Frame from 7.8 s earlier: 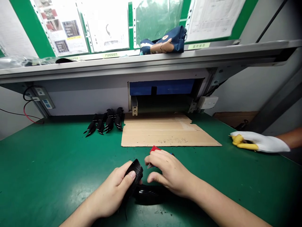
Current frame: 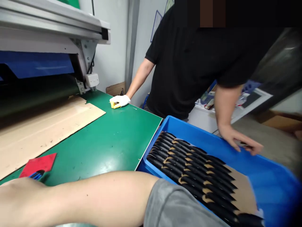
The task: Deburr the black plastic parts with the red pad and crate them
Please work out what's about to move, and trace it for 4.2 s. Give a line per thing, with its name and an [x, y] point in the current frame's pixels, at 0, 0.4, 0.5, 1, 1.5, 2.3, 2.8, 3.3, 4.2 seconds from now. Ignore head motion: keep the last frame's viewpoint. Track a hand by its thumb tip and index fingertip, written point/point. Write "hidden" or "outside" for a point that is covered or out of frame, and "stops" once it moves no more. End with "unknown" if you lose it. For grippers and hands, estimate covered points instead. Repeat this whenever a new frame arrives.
blue utility knife: hidden [15, 182] outside outside outside hidden outside outside hidden

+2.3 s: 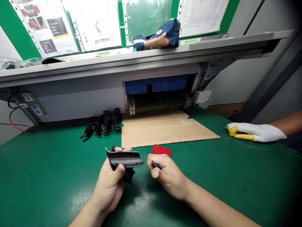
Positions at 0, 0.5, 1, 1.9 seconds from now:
curved black plastic part: [125, 159] [122, 158] [124, 163] [118, 157]
blue utility knife: [157, 166] [167, 165] [168, 168] hidden
left hand: [122, 162]/[121, 150] [120, 159]/[117, 150] [123, 169]/[118, 154] [115, 159]/[113, 148]
right hand: [153, 175]/[155, 175] [135, 180]/[138, 169] [136, 183]/[137, 175] [137, 178]/[147, 182]

